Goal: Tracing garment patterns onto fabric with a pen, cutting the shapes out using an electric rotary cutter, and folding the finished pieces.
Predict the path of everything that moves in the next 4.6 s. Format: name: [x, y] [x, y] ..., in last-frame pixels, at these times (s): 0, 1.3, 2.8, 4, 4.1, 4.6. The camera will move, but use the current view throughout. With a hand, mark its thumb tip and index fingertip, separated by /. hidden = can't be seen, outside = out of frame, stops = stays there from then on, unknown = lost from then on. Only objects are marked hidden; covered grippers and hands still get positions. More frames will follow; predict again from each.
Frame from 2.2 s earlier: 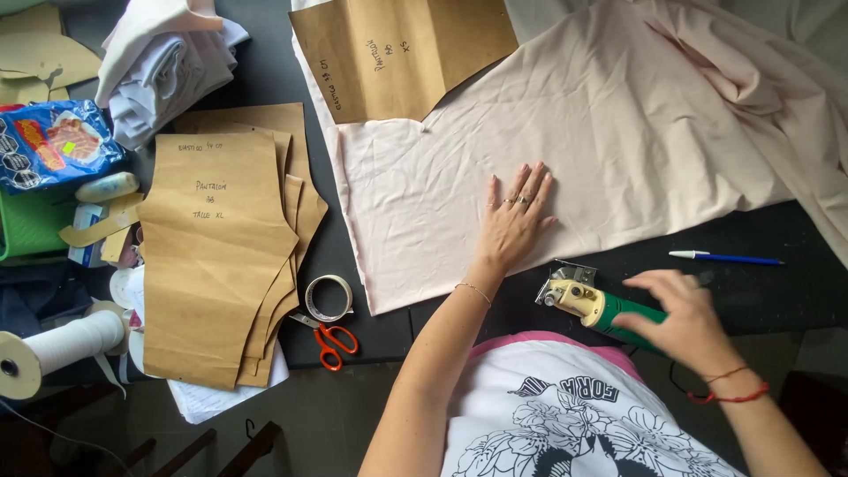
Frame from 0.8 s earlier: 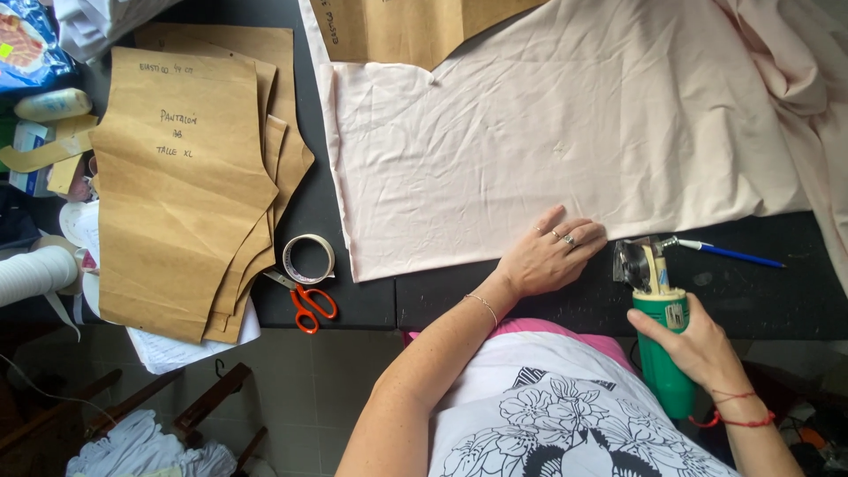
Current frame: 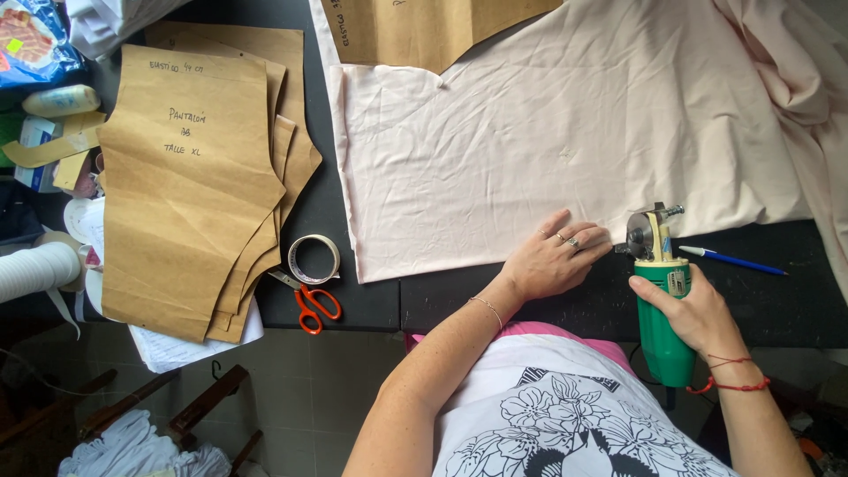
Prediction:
green electric rotary cutter: [661, 298] [667, 113] [656, 42] [570, 2] outside [523, 12]
left hand: [592, 259]/[610, 243] [594, 253]/[611, 234] [545, 169]/[553, 148] [481, 139]/[482, 103] stops
right hand: [636, 280]/[659, 273] [638, 93]/[647, 103] [655, 73]/[637, 45] [591, 28]/[567, 3] [589, 23]/[562, 1] [548, 30]/[523, 15]

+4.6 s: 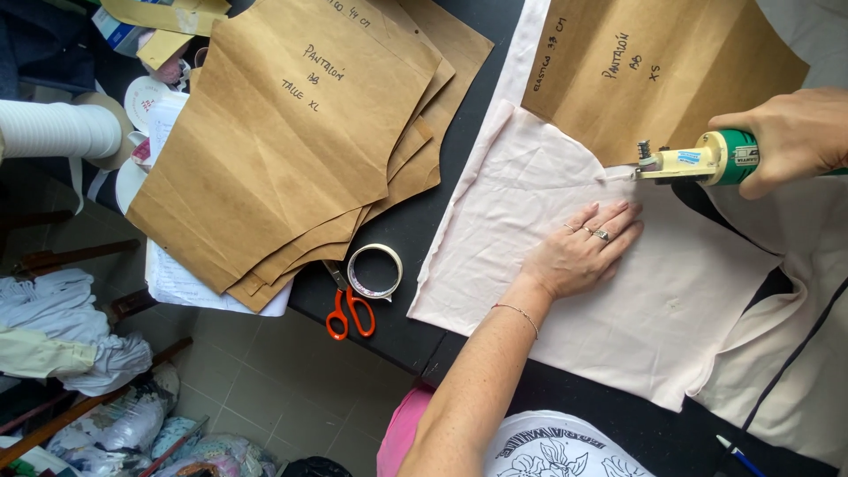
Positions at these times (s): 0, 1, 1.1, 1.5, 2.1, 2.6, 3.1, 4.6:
green electric rotary cutter: [731, 158] [606, 171] [587, 173] [536, 173] [667, 318] outside [805, 443] [670, 393]
left hand: [614, 254]/[639, 225] [632, 247]/[646, 224] [615, 243]/[631, 241] [469, 247]/[469, 224] [478, 259]/[474, 228] [606, 427]/[635, 421] [651, 441]/[683, 432] [655, 435]/[684, 422]
right hand: [747, 193]/[724, 157] [616, 207]/[608, 171] [587, 219]/[587, 172] [538, 207]/[538, 167] [659, 360]/[658, 305] outside/[784, 458] outside/[796, 420] [681, 432]/[674, 388]

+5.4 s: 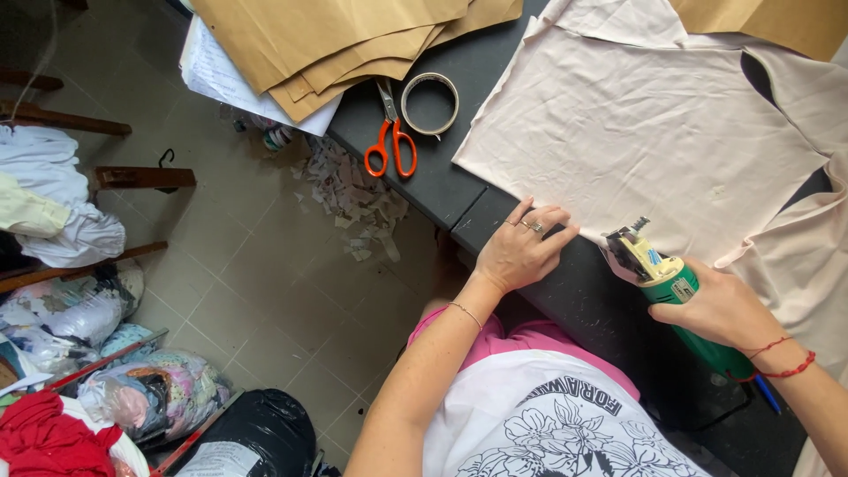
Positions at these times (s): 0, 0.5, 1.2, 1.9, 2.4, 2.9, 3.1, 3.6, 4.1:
green electric rotary cutter: [678, 294] [648, 253] [588, 179] [521, 177] [468, 162] [476, 115] [488, 84] [511, 71] [538, 200]
pale pink fabric scrap strip: hidden hidden [648, 274] [474, 160] [523, 193] [527, 184] [535, 182] [398, 121] hidden
left hand: [554, 239]/[574, 229] [552, 239]/[573, 229] [555, 239]/[573, 230] [433, 107]/[438, 126] [448, 122]/[446, 125] [439, 115]/[437, 117] [435, 116]/[433, 116] [339, 124]/[364, 116] [276, 167]/[284, 171]
right hand: [657, 311]/[659, 268] [628, 271]/[639, 244] [574, 199]/[590, 186] [499, 193]/[522, 185] [449, 140]/[486, 186] [461, 80]/[499, 139] [469, 41]/[508, 107] [509, 46]/[518, 74] [532, 201]/[522, 216]

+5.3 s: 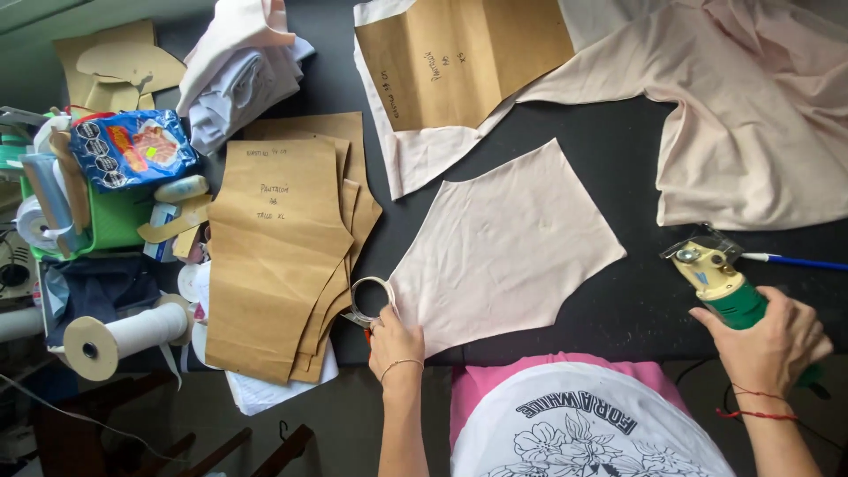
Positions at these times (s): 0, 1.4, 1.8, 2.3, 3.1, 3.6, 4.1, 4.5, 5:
large pale pink fabric sheet: [742, 106] [742, 106] [742, 106] [742, 106] [742, 106] [742, 106] [742, 106] [742, 106] [638, 8]
cut pale pink fabric piece: [504, 252] [520, 256] [530, 260] [527, 241] [519, 263] [513, 252] [347, 157] [196, 41] [205, 41]
left hand: [414, 330]/[391, 312] [443, 317]/[440, 308] [470, 263]/[447, 266] [466, 233]/[441, 213] [457, 303]/[471, 294] [462, 263]/[424, 240] [267, 166]/[244, 179] [202, 81]/[181, 64] [387, 159]/[368, 145]
right hand: [695, 316]/[762, 295] [602, 297]/[589, 290] [574, 244]/[599, 238] [571, 209]/[595, 169] [581, 279]/[566, 277] [543, 242]/[546, 202] [393, 138]/[376, 121] [244, 22]/outside [653, 94]/[645, 76]

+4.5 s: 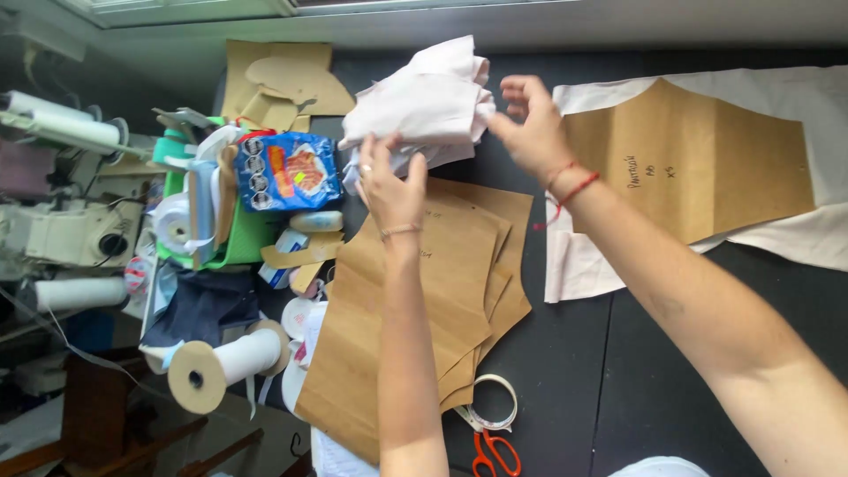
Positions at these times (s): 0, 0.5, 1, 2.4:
large pale pink fabric sheet: [815, 146] outside outside [592, 241]
left hand: [418, 159]/[401, 137] [576, 278]/[559, 257] [570, 265]/[572, 267] outside
right hand: [488, 115]/[502, 86] outside outside outside

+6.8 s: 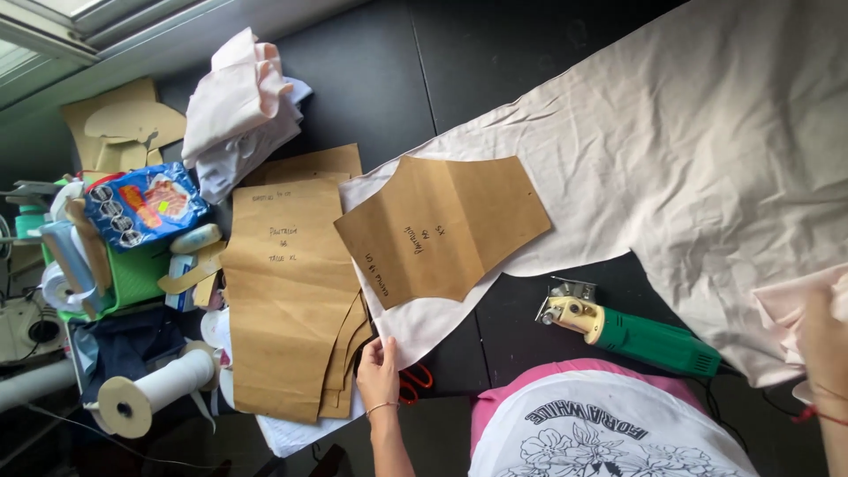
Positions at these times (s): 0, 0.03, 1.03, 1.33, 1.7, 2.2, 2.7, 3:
large pale pink fabric sheet: [702, 172] [695, 169] [534, 184] [635, 148] [813, 118] outside outside outside
brown paper pattern marked XS: [441, 228] [441, 228] [439, 72] [422, 78] stops
left hand: [389, 340]/[391, 341] [389, 339]/[390, 340] [394, 334]/[401, 317] [376, 301]/[379, 268] [777, 169]/[764, 165] [663, 50]/[651, 36] outside outside

